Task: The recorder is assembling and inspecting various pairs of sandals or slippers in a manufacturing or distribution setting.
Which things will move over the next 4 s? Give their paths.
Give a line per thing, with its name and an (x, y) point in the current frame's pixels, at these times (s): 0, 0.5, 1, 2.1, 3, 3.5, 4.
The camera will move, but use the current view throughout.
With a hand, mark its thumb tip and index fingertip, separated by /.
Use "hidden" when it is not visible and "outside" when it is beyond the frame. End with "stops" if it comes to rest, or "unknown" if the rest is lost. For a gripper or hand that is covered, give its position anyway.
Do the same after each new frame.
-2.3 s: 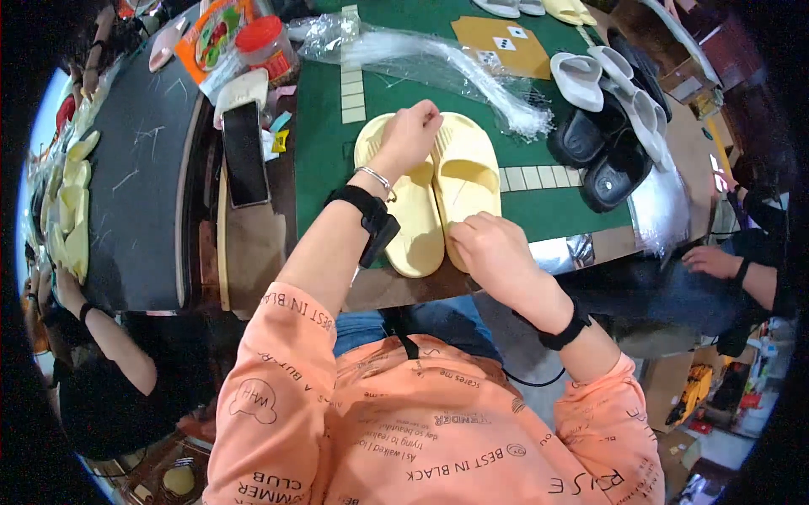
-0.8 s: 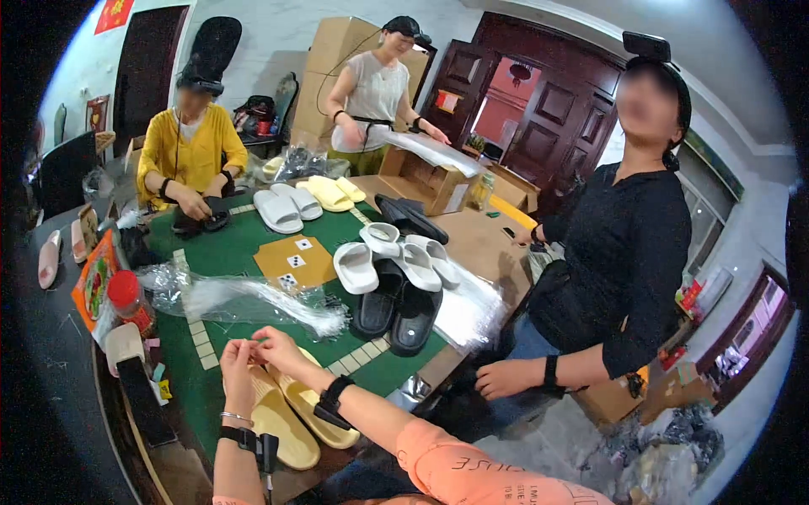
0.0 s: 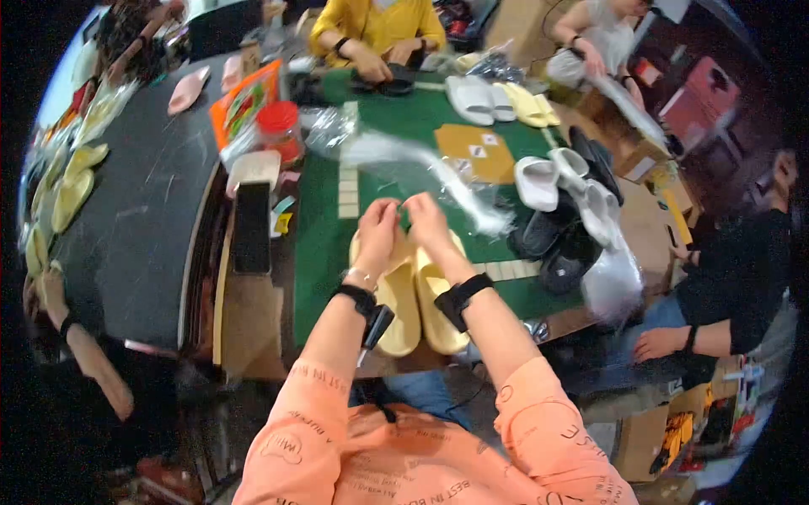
left hand: (393, 206)/(398, 205) (395, 206)/(401, 204) (400, 207)/(400, 204) (389, 206)/(397, 206) (408, 209)/(414, 207) (402, 205)/(411, 206) (406, 208)/(408, 206)

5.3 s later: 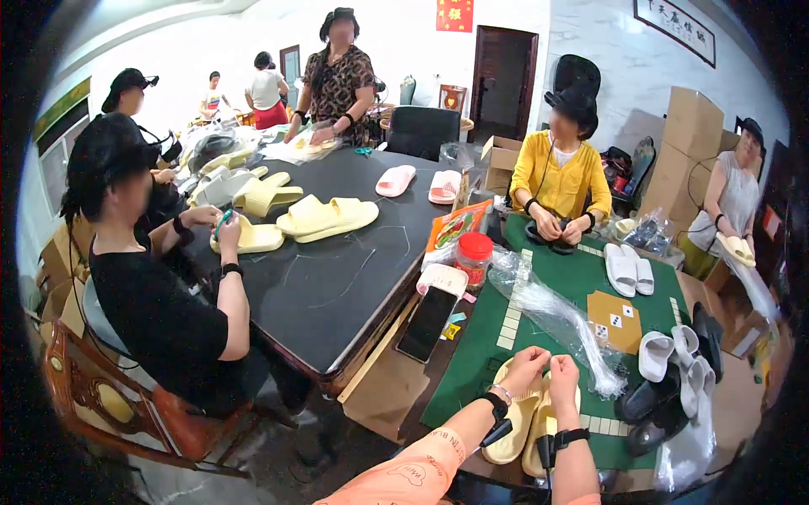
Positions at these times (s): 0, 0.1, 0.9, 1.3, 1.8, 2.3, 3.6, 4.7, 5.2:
thin white plastic tie: (550, 360) (549, 360) (538, 356) (533, 354) (531, 353) (529, 348) hidden hidden hidden
left hand: (549, 353)/(550, 357) (548, 353)/(549, 357) (537, 360)/(540, 362) (532, 349)/(532, 352) (527, 347)/(528, 351) (519, 337)/(522, 320) (530, 407)/(542, 387) outside (491, 429)/(502, 410)
right hand: (553, 359)/(551, 363) (552, 360)/(551, 363) (547, 363)/(542, 365) (541, 353)/(539, 356) (536, 355)/(535, 357) (545, 360)/(546, 360) (558, 358)/(562, 349) (612, 473)/(613, 473) (522, 423)/(531, 399)

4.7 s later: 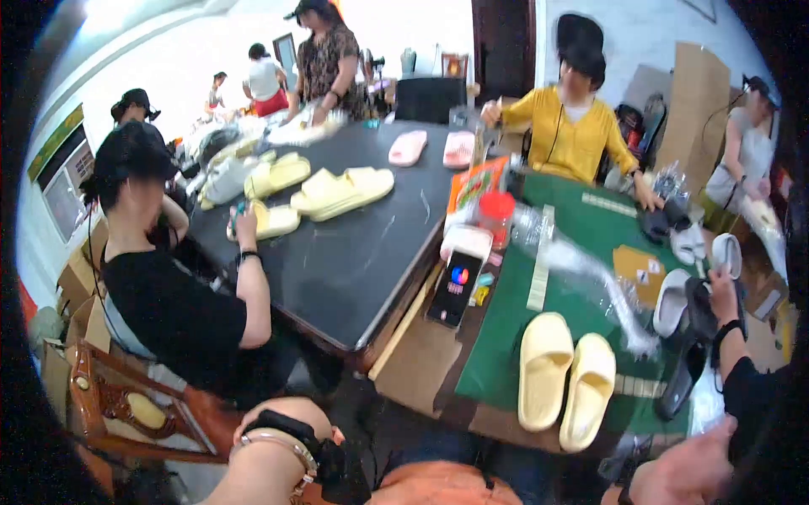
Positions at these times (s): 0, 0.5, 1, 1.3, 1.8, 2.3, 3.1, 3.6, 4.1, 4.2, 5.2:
yellow slipper: (545, 370) (533, 370) (530, 359) (535, 360) (720, 291) (694, 323) (702, 326) stops
yellow slipper: (588, 390) (579, 389) (575, 375) (578, 371) (722, 336) (680, 370) (693, 371) stops
yellow slipper: (351, 193) (351, 193) (351, 193) (351, 193) (351, 193) (351, 193) (351, 193) (312, 201) (430, 133) (474, 162) (532, 344)
yellow slipper: (324, 191) (324, 191) (324, 191) (324, 191) (324, 191) (324, 191) (324, 191) (344, 175) (505, 97) (565, 135) (621, 366)
left hand: outside (517, 394)/(526, 373) (509, 399)/(516, 378) (502, 398)/(504, 372) (506, 399)/(511, 383) (421, 247)/(422, 245) unknown
right hand: (650, 433)/(651, 433) (548, 385)/(554, 359) (529, 387)/(542, 362) (538, 372)/(550, 358) (706, 317)/(727, 305) (695, 352)/(708, 340) (555, 443)/(566, 431) (556, 447)/(567, 434) (580, 356)/(595, 326) (583, 344)/(604, 309) (624, 372)/(609, 365)

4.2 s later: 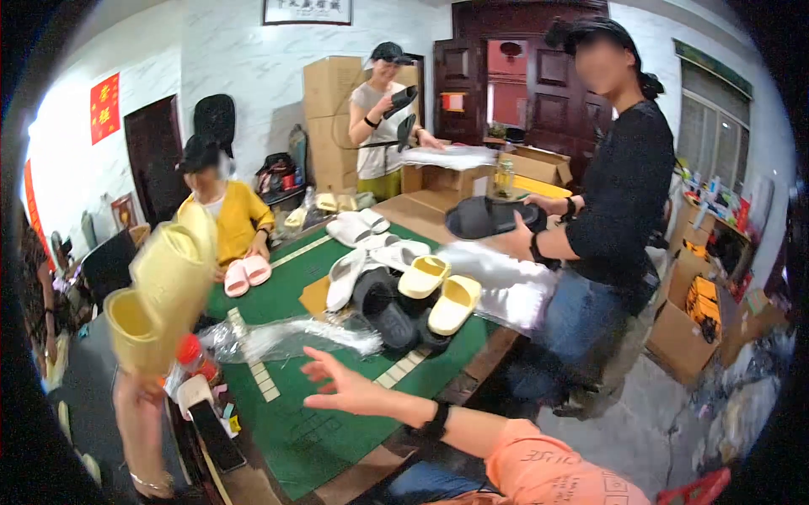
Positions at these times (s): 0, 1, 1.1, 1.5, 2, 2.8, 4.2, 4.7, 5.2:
yellow slipper: (139, 331) (306, 416) (314, 418) (325, 427) (315, 421) (318, 420) (341, 453) stops
yellow slipper: (176, 263) (361, 382) (359, 404) (357, 403) (369, 425) stops
thin white plastic tie: hidden hidden hidden hidden (385, 339) (408, 294) (314, 406) (309, 400) (358, 397)
left hand: (130, 366)/(137, 358) (291, 419)/(266, 387) (295, 420)/(272, 386) (307, 419)/(287, 391) (365, 429)/(350, 408) (367, 423)/(343, 405) (285, 386)/(289, 384) (302, 383)/(301, 381) (332, 372)/(325, 374)
right hand: (315, 396)/(311, 357) (378, 377)/(366, 380) (369, 388)/(362, 396) (368, 391)/(371, 373) (392, 340)/(396, 336) (440, 279)/(430, 286) (335, 421)/(333, 428) (311, 413)/(309, 419) (395, 415)/(393, 415)

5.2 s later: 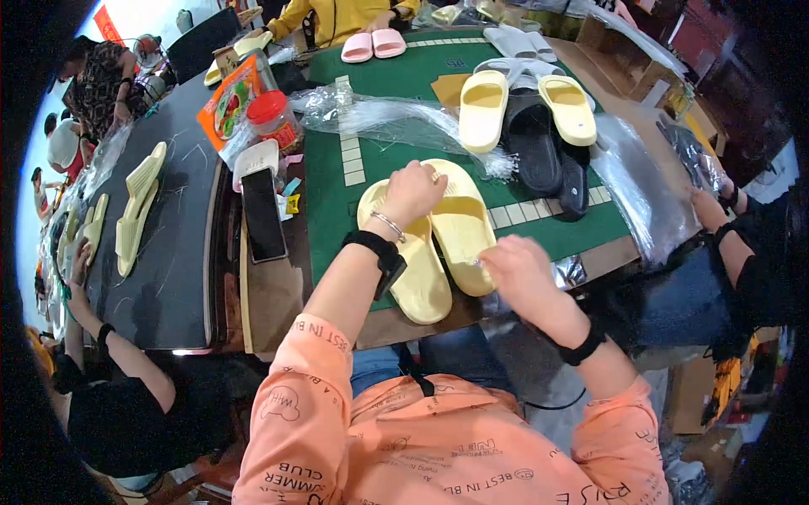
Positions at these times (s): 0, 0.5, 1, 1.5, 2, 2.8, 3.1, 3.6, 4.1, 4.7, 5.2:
thin white plastic tie: (458, 221) (439, 221) (424, 208) (397, 179) (397, 184) (394, 175) (395, 182) (389, 183) (391, 188) (394, 176) (394, 181)
left hand: (437, 178)/(427, 176) (436, 194)/(429, 193) (417, 177)/(422, 179) (380, 170)/(395, 165) (384, 177)/(400, 174) (385, 182)/(389, 180) (383, 181)/(386, 182) (379, 182)/(382, 182) (380, 183)/(384, 184) (383, 176)/(388, 175) (382, 178)/(388, 174)
right hand: (492, 266)/(489, 265) (450, 279)/(449, 274) (446, 256)/(446, 250) (404, 175)/(404, 176) (396, 189)/(398, 190) (403, 179)/(403, 179) (400, 186)/(399, 185) (399, 188)/(398, 187) (398, 190)/(399, 190) (405, 179)/(403, 182) (405, 185)/(405, 187)

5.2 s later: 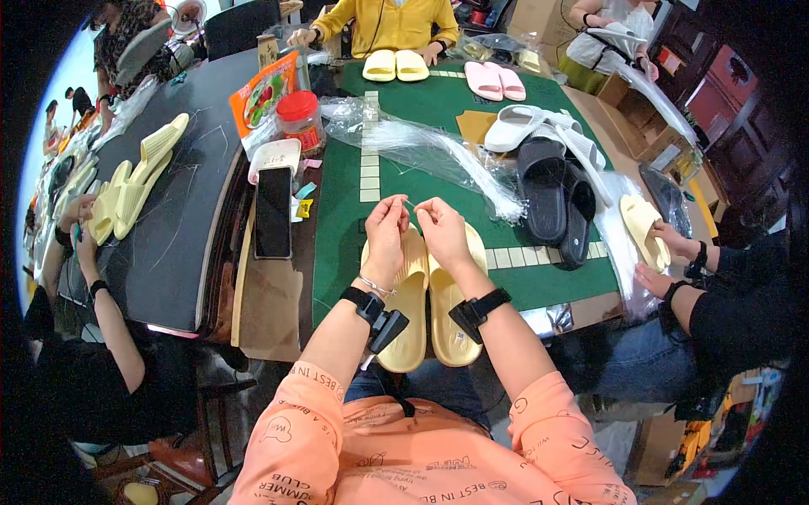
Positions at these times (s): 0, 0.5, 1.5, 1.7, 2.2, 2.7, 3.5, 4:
yellow slipper: (403, 303) (403, 303) (403, 303) (403, 303) (411, 297) (582, 168) (614, 153) (614, 153)
yellow slipper: (455, 299) (455, 299) (455, 299) (455, 299) (462, 278) (602, 208) (627, 203) (627, 203)
left hand: (400, 200)/(406, 198) (404, 198)/(410, 197) (412, 207)/(415, 214) (395, 205)/(399, 209) (404, 186)/(405, 179) (439, 202)/(447, 189) (464, 197)/(461, 201) (434, 207)/(437, 203)
right hand: (421, 211)/(419, 213) (422, 209)/(421, 210) (418, 211)/(418, 213) (424, 235)/(430, 216) (419, 301)/(425, 273) (578, 187)/(590, 179) (520, 226)/(523, 218) (474, 221)/(488, 185)

